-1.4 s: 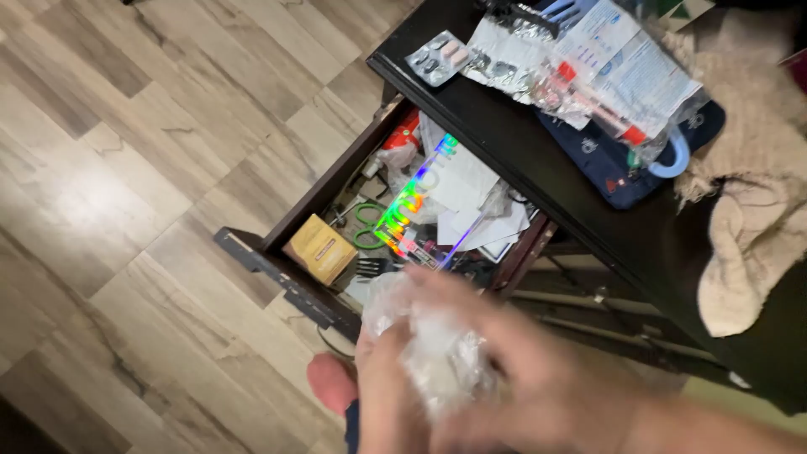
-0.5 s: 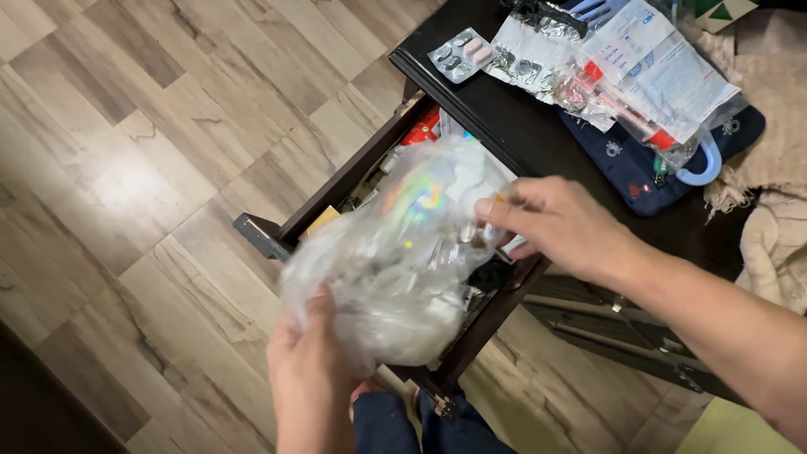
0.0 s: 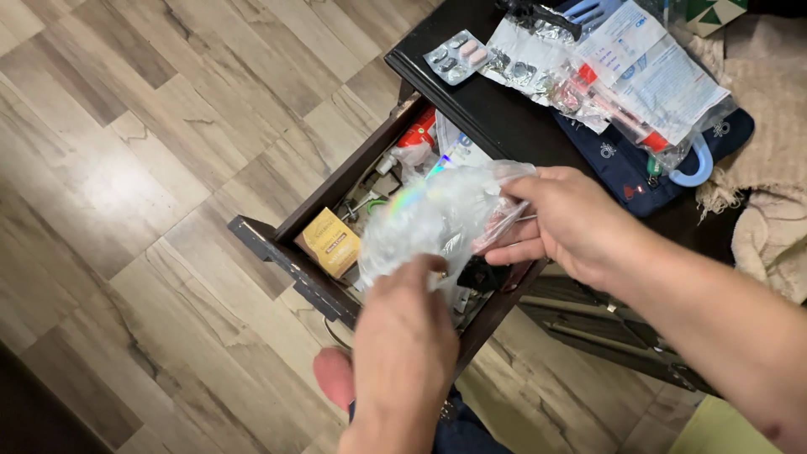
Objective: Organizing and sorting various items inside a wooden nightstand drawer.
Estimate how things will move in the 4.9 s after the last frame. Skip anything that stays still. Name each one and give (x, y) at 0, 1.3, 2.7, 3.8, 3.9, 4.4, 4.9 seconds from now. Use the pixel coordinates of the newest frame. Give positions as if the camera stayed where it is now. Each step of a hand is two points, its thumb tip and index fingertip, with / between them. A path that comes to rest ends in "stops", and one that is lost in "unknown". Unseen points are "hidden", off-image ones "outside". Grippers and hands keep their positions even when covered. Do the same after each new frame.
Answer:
clear plastic bag with contents: (435, 221) (421, 234) (446, 322) (333, 326) (348, 318) (657, 210) (785, 102)
left hand: (421, 289)/(423, 252) (391, 314)/(386, 288) (466, 325)/(435, 255) (218, 320)/(269, 327) (248, 310)/(289, 325) (379, 284)/(401, 274) (411, 306)/(392, 271)
right hand: (507, 173)/(484, 191) (463, 189)/(475, 162) (451, 305)/(427, 287) (556, 218)/(557, 221) (543, 235)/(544, 235) (635, 207)/(618, 173) (644, 126)/(638, 100)

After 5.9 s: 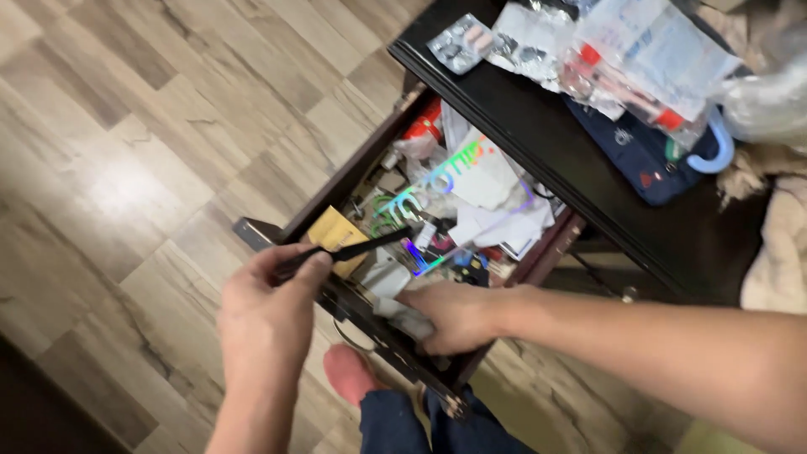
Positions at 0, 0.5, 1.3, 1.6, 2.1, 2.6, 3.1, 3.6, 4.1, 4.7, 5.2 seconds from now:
black plastic fork: (343, 252) (336, 283) (294, 330) (375, 270) (461, 321) (568, 383) (498, 271) (381, 303) (372, 315) (361, 301) (428, 241)
small blister pack of pink pills: (462, 44) (462, 44) (447, 139) (439, 288) (439, 288) hidden hidden hidden hidden hidden hidden
silver foil blister strips: (530, 44) (530, 44) (530, 44) (530, 44) (559, 103) (593, 171) (568, 230) (506, 235) (471, 259) (465, 269) (465, 269)
insulin syringe packet: (649, 63) (649, 63) (649, 63) (649, 63) (703, 164) (697, 113) stops
left hand: (324, 256)/(314, 254) (313, 289)/(307, 289) (274, 295)/(281, 294) (387, 280)/(376, 267) (426, 305)/(428, 297) (491, 242)/(515, 247) (488, 295)/(478, 288) (451, 313)/(437, 289) (450, 306)/(468, 293) (423, 270)/(423, 268) (420, 270)/(407, 245)
right hand: (421, 346)/(404, 301) (430, 330)/(432, 295) (459, 179)/(452, 122) (466, 216)/(464, 190) (581, 79)/(575, 51) (587, 205)/(558, 147) (559, 239)/(549, 215) (503, 244)/(493, 225) (475, 279)/(457, 274) (497, 330)/(495, 296) (474, 294)/(478, 270)

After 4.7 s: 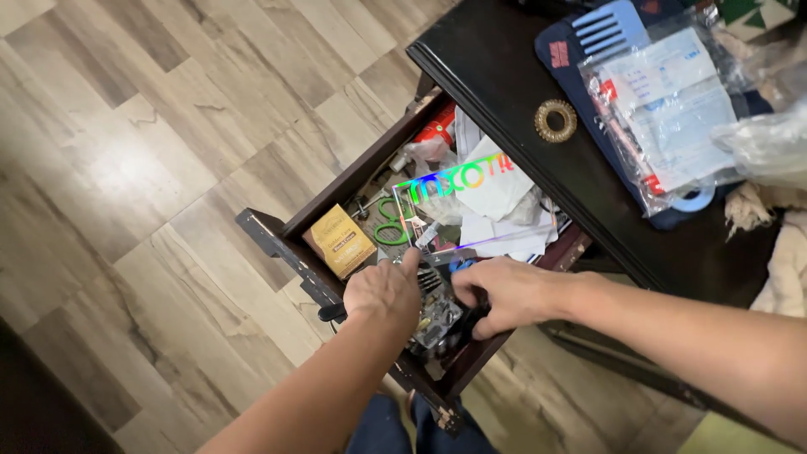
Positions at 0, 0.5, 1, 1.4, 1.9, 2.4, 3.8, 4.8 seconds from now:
black plastic fork: (338, 310) (408, 244) (438, 263) (313, 238) (353, 247) (346, 262) (270, 299) (286, 290)
clear box with holographic lettering: (467, 202) (467, 202) (455, 215) (485, 222) (492, 185) (410, 80) (287, 82) (287, 82)
dark wooden drawer: (416, 246) (416, 246) (416, 246) (416, 246) (416, 246) (416, 246) (379, 247) (393, 241)
crumpled white plastic bag: (431, 164) (431, 164) (431, 164) (431, 164) (431, 164) (431, 164) (431, 164) (451, 238)
black plastic adapter: (470, 315) (437, 318) (437, 318) (437, 318) (437, 318) (437, 318) (437, 318) hidden
left hand: (404, 275)/(404, 272) (400, 275)/(387, 248) (419, 296)/(416, 268) (325, 244)/(321, 222) (365, 261)/(375, 228) (361, 259)/(367, 235) (301, 303)/(272, 296) (324, 298)/(286, 293)
right hand: (482, 338)/(480, 301) (456, 304)/(460, 276) (472, 261)/(480, 171) (488, 205)/(499, 199) (542, 202)/(540, 191) (455, 73)/(442, 50) (456, 351)/(419, 337) (475, 274)/(437, 250)

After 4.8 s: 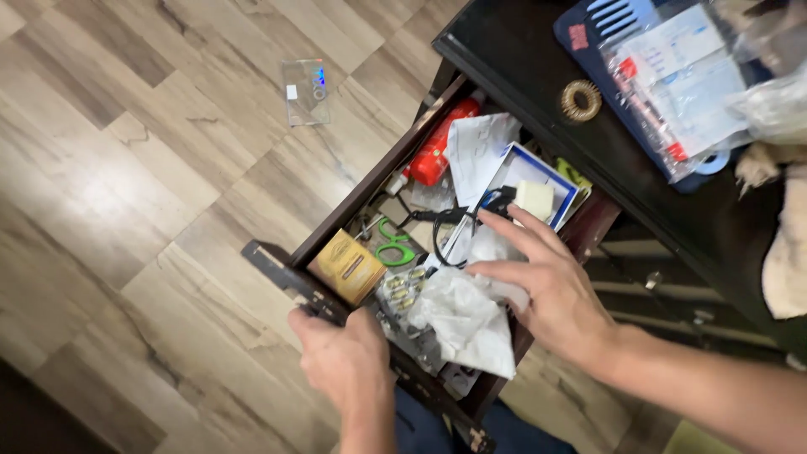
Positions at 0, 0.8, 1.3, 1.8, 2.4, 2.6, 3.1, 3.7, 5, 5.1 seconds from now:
black plastic fork: (315, 308) (321, 311) (377, 298) (370, 260) (349, 249) (403, 239) (509, 219) (398, 232) (260, 277) (252, 271)
dark wooden drawer: (429, 259) (437, 240) (484, 253) (472, 222) (458, 213) stops
crumpled white plastic bag: (494, 259) outside (648, 163) (727, 147) hidden hidden hidden hidden hidden hidden
white charger with black cable: (532, 202) (532, 202) hidden hidden (710, 36) (708, 3) outside stops
blue and white cardboard box: (520, 202) (520, 202) (520, 202) (520, 202) (520, 202) (520, 202) (554, 189) (562, 148) (368, 239) (360, 236)
white paper with red stamp: (477, 151) (477, 151) (477, 151) (477, 151) (477, 151) (477, 151) (477, 151) hidden (506, 139) (495, 147)
white paper slip: (479, 262) (479, 262) (479, 262) (479, 262) (479, 262) (479, 262) (452, 249) (411, 231) (426, 187) (426, 187)
small square sachet: hidden hidden hidden hidden (587, 218) (587, 218) (546, 242) (487, 166) (373, 147) (373, 147)
left hand: (355, 316)/(315, 311) (360, 312)/(323, 314) (416, 300)/(372, 293) (412, 264)/(369, 268) (392, 240)/(349, 253) (440, 212)/(413, 203) (490, 235)/(476, 215) (430, 223)/(410, 232) (302, 233)/(280, 235) (299, 228)/(282, 232)
right hand: (509, 290)/(471, 266) (540, 120)/(521, 91) (551, 243)/(534, 232) (608, 224)/(585, 200) outside outside (601, 107)/(563, 64) (572, 98)/(553, 96) (544, 160)/(508, 103) (540, 159)/(498, 106)

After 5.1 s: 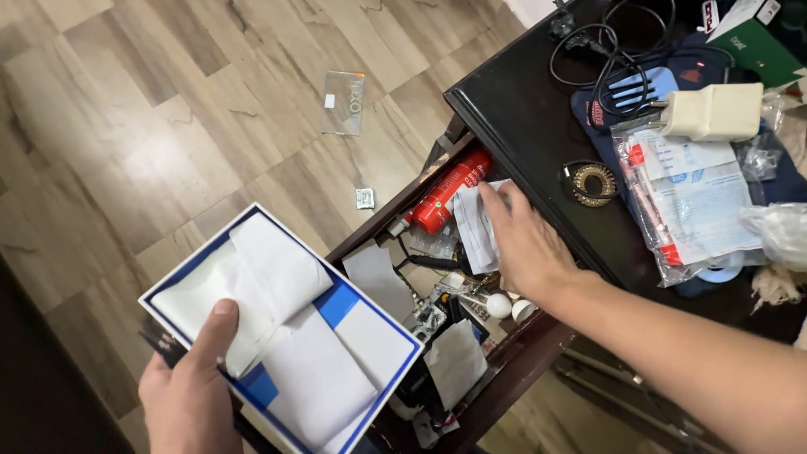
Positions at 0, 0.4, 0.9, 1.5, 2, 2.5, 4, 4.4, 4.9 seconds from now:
black plastic fork: (166, 348) (172, 343) hidden hidden (246, 386) hidden outside outside outside
blue and white cardboard box: (281, 333) (244, 331) (297, 350) (239, 378) (307, 372) hidden outside outside outside
white paper with red stamp: (477, 227) (421, 233) (312, 354) (273, 359) (323, 351) hidden (312, 356) (291, 353) (285, 355)
white paper slip: (377, 281) (377, 281) (377, 281) (377, 281) (346, 350) hidden hidden hidden hidden
folded white napkin: (455, 362) (455, 362) (455, 362) (455, 362) (455, 362) (455, 362) (268, 405) (250, 405) (245, 404)
insulin syringe packet: (687, 199) (687, 199) (687, 199) (687, 199) (687, 199) (687, 199) (723, 198) (600, 259) (408, 337)
red spray bottle: (450, 193) (450, 193) (450, 193) (450, 193) (450, 193) (450, 193) (450, 193) (450, 193) (425, 213)
left hand: (228, 306)/(219, 299) (229, 293)/(226, 295) (266, 333)/(305, 318) (253, 369)/(224, 339) (296, 350)/(272, 325) unknown
right hand: (523, 252)/(489, 185) (455, 205)/(454, 192) (333, 328)/(344, 315) (362, 298)/(384, 282) (398, 329)/(370, 290) (469, 371)/(434, 351) (726, 199)/(727, 167) (617, 255)/(602, 219) (438, 256)/(421, 222)

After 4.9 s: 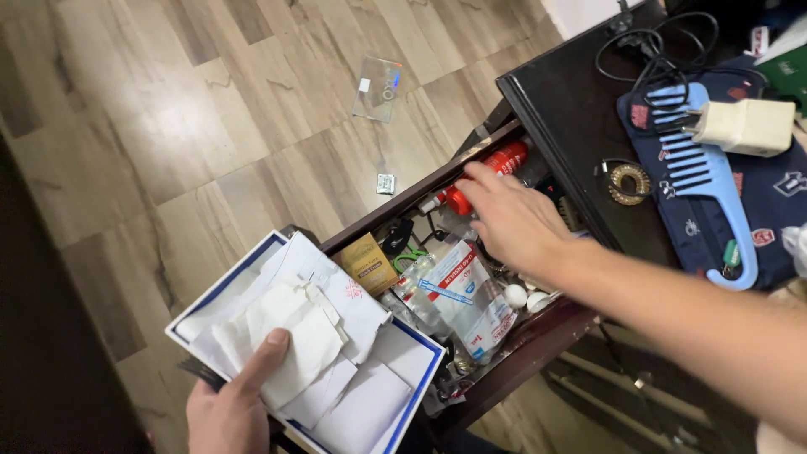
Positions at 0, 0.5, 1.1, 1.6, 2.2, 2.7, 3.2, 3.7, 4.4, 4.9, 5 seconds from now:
black plastic fork: (206, 375) (211, 348) (218, 347) (213, 341) (231, 336) (239, 335) (227, 337) (317, 284) (247, 339) (252, 345) (253, 344)
blue and white cardboard box: (305, 356) (307, 328) (312, 325) (307, 318) (320, 317) (328, 318) (316, 322) (412, 314) (342, 341) (345, 333) (347, 333)
white paper with red stamp: (330, 296) (327, 272) (334, 273) (328, 260) (344, 263) (352, 263) (345, 266) hidden hidden hidden hidden
folded white napkin: (285, 338) (289, 310) (294, 308) (288, 297) (305, 303) (315, 301) (305, 303) hidden hidden hidden hidden
insulin syringe packet: (460, 300) (460, 300) (460, 300) (460, 300) (460, 300) (460, 300) (457, 318) (410, 263) (319, 299) stops
red spray bottle: (487, 177) (510, 184) (497, 157) stops
translucent pill organizer: hidden hidden hidden (530, 189) (681, 89) stops
small translucent plastic lid: (517, 208) (517, 208) (517, 208) (517, 208) (517, 208) (517, 208) (517, 208) (517, 208) (517, 208) (483, 214) (477, 217)
left hand: (278, 336)/(255, 325) (281, 312)/(259, 305) (286, 307)/(264, 305) (282, 303)/(259, 291) (299, 300)/(276, 291) (305, 300)/(280, 289) (295, 302)/(269, 290) (371, 276)/(362, 264) (313, 313)/(297, 294) (314, 318)/(295, 301) (314, 317)/(296, 300)
right hand: (483, 226)/(469, 193) (507, 211)/(489, 206) (504, 248)/(464, 207) (553, 178)/(563, 181) (560, 211)/(554, 188) (478, 323)/(476, 261) (459, 306)/(468, 290) (442, 245)/(459, 234) (497, 270)/(497, 240) (504, 213)/(488, 211) (502, 203)/(485, 198)

